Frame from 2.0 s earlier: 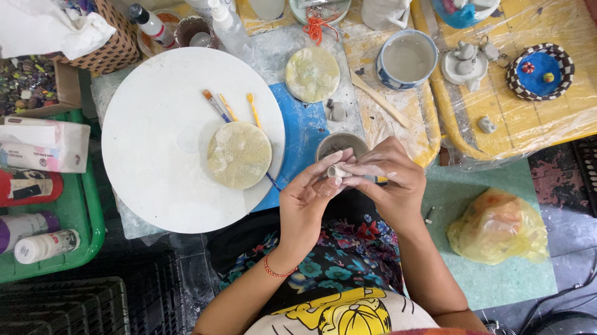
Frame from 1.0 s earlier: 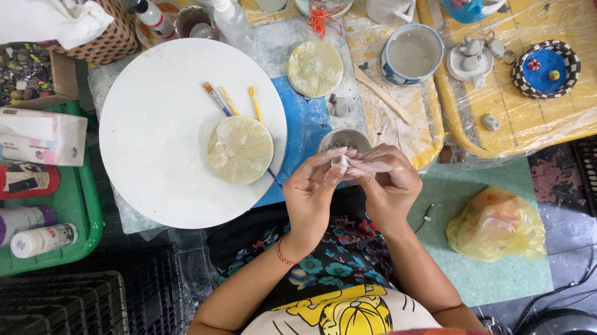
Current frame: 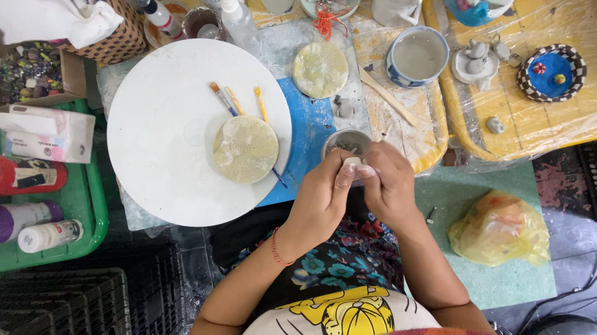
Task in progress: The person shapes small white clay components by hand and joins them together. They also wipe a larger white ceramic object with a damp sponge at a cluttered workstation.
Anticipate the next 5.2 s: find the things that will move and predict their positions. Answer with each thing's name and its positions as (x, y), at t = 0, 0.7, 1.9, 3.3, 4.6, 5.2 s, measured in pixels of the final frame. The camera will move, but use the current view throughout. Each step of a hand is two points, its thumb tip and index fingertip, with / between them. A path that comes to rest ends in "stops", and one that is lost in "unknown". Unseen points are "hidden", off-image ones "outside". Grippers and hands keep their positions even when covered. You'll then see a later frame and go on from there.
small pale dry clay piece: (352, 164) (354, 168) (346, 152) stops
left hand: (351, 167)/(355, 166) (351, 184)/(356, 149) (342, 166)/(344, 141) (343, 165)/(342, 146) (349, 165)/(339, 154) (340, 160)/(339, 144)
right hand: (361, 162)/(365, 168) (364, 178)/(366, 160) (360, 161)/(361, 149) stops

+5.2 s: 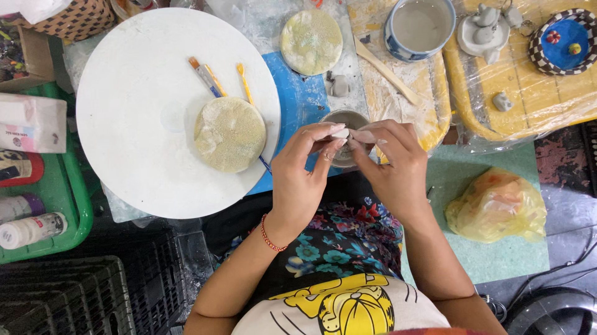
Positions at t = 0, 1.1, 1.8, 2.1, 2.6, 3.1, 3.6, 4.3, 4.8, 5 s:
small pale dry clay piece: (340, 134) (347, 137) (347, 138) (346, 137) (349, 137) (346, 130) (348, 133) (345, 129) (350, 128) (359, 130)
left hand: (337, 144)/(336, 126) (344, 147)/(340, 131) (344, 144)/(341, 133) (347, 147)/(338, 133) (345, 152)/(346, 128) (344, 134)/(347, 117) (345, 136)/(334, 114) (344, 142)/(344, 128) (349, 140)/(342, 130) (356, 141)/(348, 127)

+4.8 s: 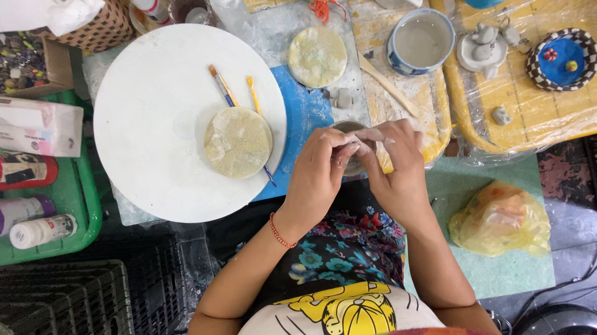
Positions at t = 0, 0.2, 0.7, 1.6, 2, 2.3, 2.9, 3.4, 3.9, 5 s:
small pale dry clay piece: (353, 140) (361, 142) (365, 151) (356, 144) hidden hidden hidden hidden hidden hidden
small cup of clay scraps: (350, 144) (350, 144) (350, 144) (350, 144) (350, 144) (350, 144) (350, 144) (350, 144) (340, 149) (327, 152)
blue and white ceramic water cup: (421, 43) (421, 43) (421, 43) (421, 43) (421, 43) (421, 43) (421, 43) (421, 43) (416, 74) (376, 134)
left hand: (351, 151)/(345, 142) (358, 152)/(350, 138) (368, 156)/(355, 156) (352, 144)/(350, 140) (353, 146)/(348, 147) (353, 145)/(349, 145) (340, 150)/(344, 134) (360, 179)/(335, 113) (365, 174)/(319, 110) (358, 178)/(323, 117)
right hand: (359, 147)/(360, 135) (361, 152)/(360, 148) (376, 145)/(362, 154) (363, 150)/(362, 140) (356, 140)/(357, 146) (356, 142)/(361, 147) (364, 150)/(373, 142) (387, 88)/(479, 26) (388, 107)/(451, 51) (366, 169)/(400, 97)

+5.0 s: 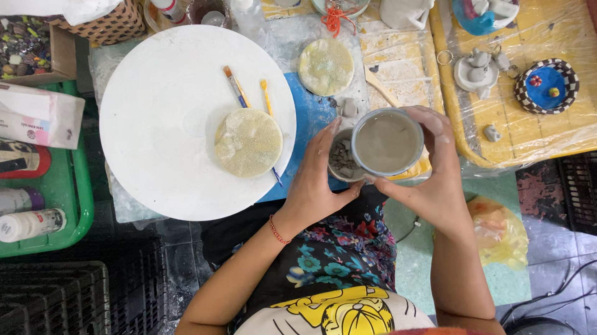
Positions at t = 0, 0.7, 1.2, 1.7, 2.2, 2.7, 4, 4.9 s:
blue and white ceramic water cup: (387, 143) (435, 81) (428, 75) (423, 76) stops
left hand: (361, 185)/(334, 124) (353, 189)/(332, 154) (350, 190)/(325, 165) (351, 191)/(334, 148) stops
right hand: (372, 176)/(410, 111) (405, 108)/(465, 71) (401, 100)/(457, 67) (388, 177)/(377, 169) (363, 188)/(354, 177) (352, 194)/(349, 178) (356, 193)/(352, 177) (348, 180)/(353, 157)

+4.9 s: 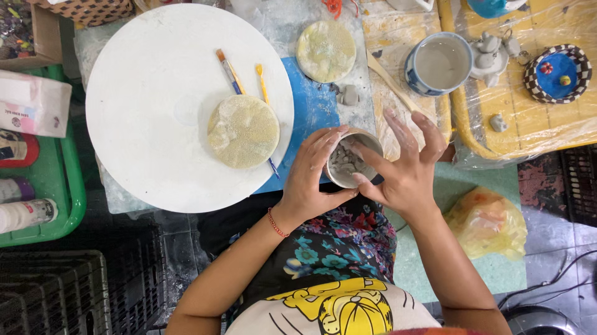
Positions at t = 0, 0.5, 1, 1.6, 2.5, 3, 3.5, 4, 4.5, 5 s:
small cup of clay scraps: (354, 158) (352, 160) (352, 159) (344, 192) (344, 198) (344, 197) (346, 197) (343, 196) (343, 190) (335, 173)
left hand: (360, 187)/(337, 137) (355, 187)/(340, 137) (356, 186)/(339, 137) (353, 234)/(335, 151) (349, 241)/(337, 162) (348, 243)/(335, 164) (349, 244)/(336, 165) (349, 243)/(336, 162) (352, 232)/(330, 157) (349, 205)/(321, 142)
right hand: (350, 173)/(356, 148) (358, 160)/(362, 151) (358, 166)/(356, 156) (363, 184)/(358, 175) (357, 212)/(350, 195) (361, 216)/(350, 197) (364, 224)/(353, 205) (363, 213)/(355, 189) (367, 200)/(359, 179) (349, 114)/(366, 83)

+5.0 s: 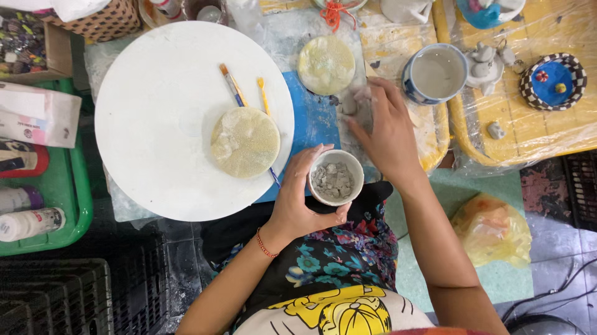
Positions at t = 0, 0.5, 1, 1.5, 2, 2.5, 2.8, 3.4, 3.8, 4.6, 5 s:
small cup of clay scraps: (336, 178) (350, 152) stops
small gray clay figurine: (350, 106) (386, 128) (559, 141) (527, 155) (538, 140) (550, 123) (559, 111) hidden hidden hidden hidden
chunky white clay piece: hidden (507, 10) (507, 10) (507, 10) (507, 10) (507, 10) (507, 10) (507, 10) (490, 12) (517, 30) (496, 25)
left hand: (350, 208)/(320, 148) (365, 181)/(342, 125) (438, 199)/(462, 162) (480, 176)/(495, 155) (460, 177)/(469, 143) (443, 157)/(460, 153) (471, 140)/(448, 138) (392, 78)/(394, 50) (407, 74)/(422, 62) (508, 13)/(512, 4) outside
right hand: (348, 121)/(363, 91) (380, 143)/(400, 117) (539, 144)/(575, 135) (519, 166)/(519, 159) (488, 115)/(520, 100) (500, 103)/(520, 92) (495, 105)/(491, 77) (511, 13)/outside (487, 23)/(512, 9) (503, 57)/(531, 40) (475, 60)/(503, 45)

